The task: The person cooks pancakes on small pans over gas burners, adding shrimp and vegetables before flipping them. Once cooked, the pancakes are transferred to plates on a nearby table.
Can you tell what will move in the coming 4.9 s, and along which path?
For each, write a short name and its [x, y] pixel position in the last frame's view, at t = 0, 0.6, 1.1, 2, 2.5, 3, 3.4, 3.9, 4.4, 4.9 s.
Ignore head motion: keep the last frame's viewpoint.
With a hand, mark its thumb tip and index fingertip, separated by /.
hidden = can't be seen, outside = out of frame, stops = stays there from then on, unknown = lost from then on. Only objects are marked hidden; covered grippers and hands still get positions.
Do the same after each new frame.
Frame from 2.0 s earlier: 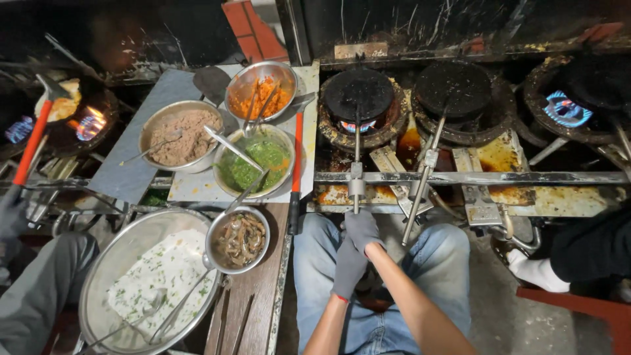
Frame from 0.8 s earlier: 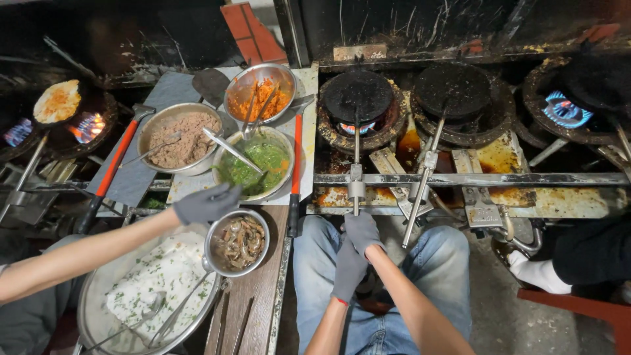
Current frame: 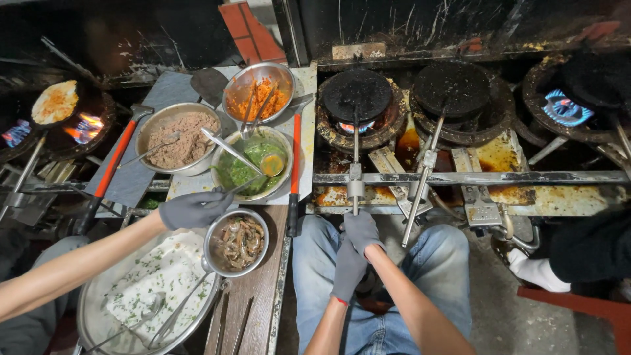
left hand: [366, 245]/[360, 232] [366, 244]/[360, 230] [368, 245]/[361, 231] [367, 244]/[361, 231] [369, 245]/[362, 233] [367, 245]/[362, 233] [365, 246]/[351, 229] [363, 232]/[361, 238] [363, 236]/[360, 243] [362, 229]/[348, 218]
right hand: [349, 214]/[347, 224] [348, 213]/[346, 223] [348, 214]/[349, 223] [348, 214]/[347, 224] [349, 214]/[347, 224] [349, 214]/[348, 224] [346, 212]/[350, 222] [344, 182]/[348, 196] [345, 185]/[348, 199] [345, 193]/[350, 205]

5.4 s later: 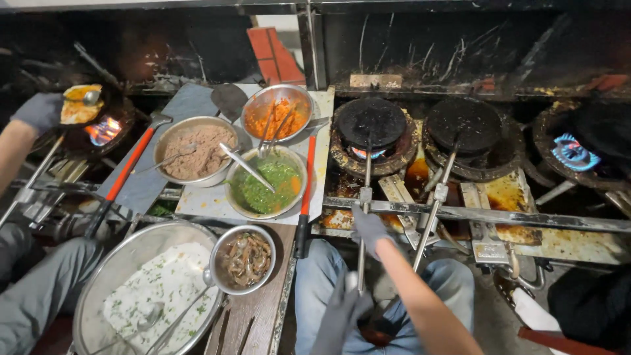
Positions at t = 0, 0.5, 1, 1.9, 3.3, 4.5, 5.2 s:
black hinged pancake pan with long metal handles: [371, 124] [372, 127] [373, 122] [384, 114] [377, 117] [377, 116] [360, 114]
spatula with orange shaft and black grip: [308, 184] [311, 186] [345, 199] [349, 152] [352, 181] [343, 181] [306, 182]
left hand: [352, 294]/[345, 275] [319, 232]/[306, 221] [330, 255]/[329, 239] [340, 170]/[341, 169] [347, 226]/[338, 210] [336, 233]/[325, 215] [237, 145]/[228, 159]
right hand: [351, 219]/[357, 222] [342, 286]/[354, 284] [394, 137]/[394, 146] [377, 27]/[386, 66] [387, 7]/[395, 38] [386, 34]/[397, 75] [405, 72]/[409, 112]

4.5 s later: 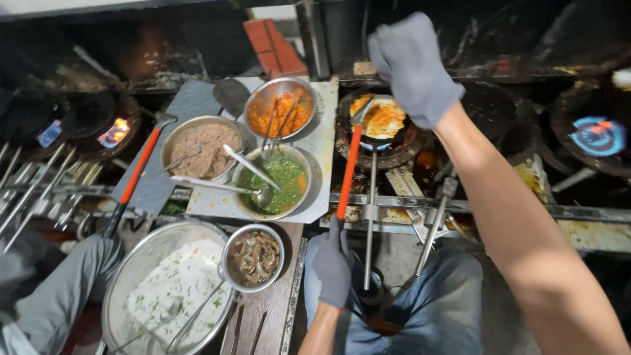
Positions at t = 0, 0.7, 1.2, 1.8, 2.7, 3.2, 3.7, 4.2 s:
black hinged pancake pan with long metal handles: [378, 120] [359, 119] [359, 114] [365, 121] [361, 128] [365, 126] [374, 124] [387, 101]
spatula with orange shaft and black grip: [348, 178] [313, 178] stops
small steel ladle: [253, 169] [256, 171] [263, 168] [263, 195] [252, 213] [247, 211] [257, 183] [351, 113]
left hand: [342, 232]/[331, 214] [239, 144]/[231, 159] [243, 138]/[232, 138] [267, 184]/[266, 185] [238, 214]/[248, 212] [220, 217]/[236, 216] [221, 186]/[242, 184] [326, 113]/[342, 121]
right hand: [384, 32]/[398, 75] [406, 73]/[412, 114] [399, 84]/[416, 113] [398, 110]/[411, 120] [397, 113]/[410, 127] [406, 122]/[414, 131] [403, 99]/[412, 116] [379, 23]/[391, 55]

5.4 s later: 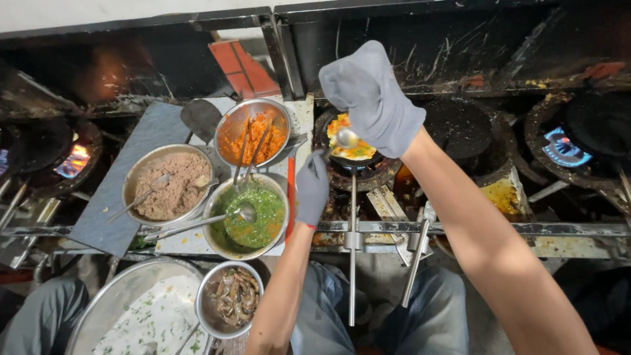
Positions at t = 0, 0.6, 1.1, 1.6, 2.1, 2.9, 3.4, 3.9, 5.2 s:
black hinged pancake pan with long metal handles: [353, 141] [357, 134] [353, 134] [354, 133] [349, 141] [342, 136] [345, 136] [354, 133] [352, 167]
small steel ladle: [331, 149] [325, 138] [338, 154] [340, 144] [341, 136] [320, 125] [312, 146] hidden [282, 189]
left hand: [321, 158]/[324, 153] [314, 154]/[318, 148] [326, 160]/[329, 155] [329, 146]/[333, 144] [326, 136]/[329, 140] [310, 134]/[312, 129] [303, 154]/[304, 150] [332, 126]/[336, 133] [271, 229]/[272, 213]
right hand: [330, 78]/[350, 106] [337, 64]/[355, 100] [336, 61]/[352, 99] [332, 49]/[348, 90] [334, 20]/[345, 76] [336, 29]/[349, 74] [333, 40]/[351, 81] [336, 42]/[352, 86] [335, 211]/[348, 213]

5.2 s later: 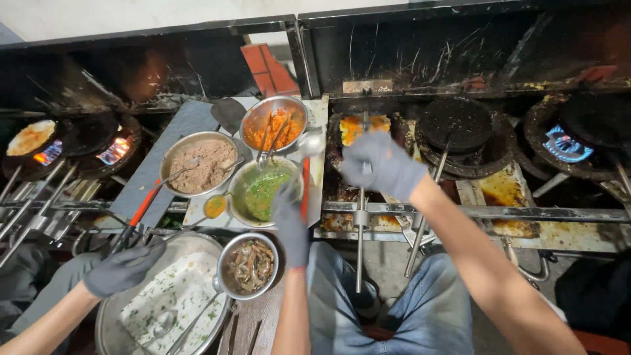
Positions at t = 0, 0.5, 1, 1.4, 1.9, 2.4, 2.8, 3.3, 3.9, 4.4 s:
small steel ladle: [302, 162] [268, 215] stops
left hand: [290, 198]/[291, 185] [333, 277]/[336, 278] [366, 285]/[366, 286] [363, 280]/[367, 286] [366, 281]/[372, 288] [367, 281]/[373, 289] [367, 280]/[373, 284] [368, 279]/[370, 281] stops
right hand: [349, 168]/[360, 171] [359, 267]/[362, 272] [359, 261]/[354, 249] [364, 255]/[357, 258] [358, 256]/[357, 259] [360, 257]/[357, 264] stops

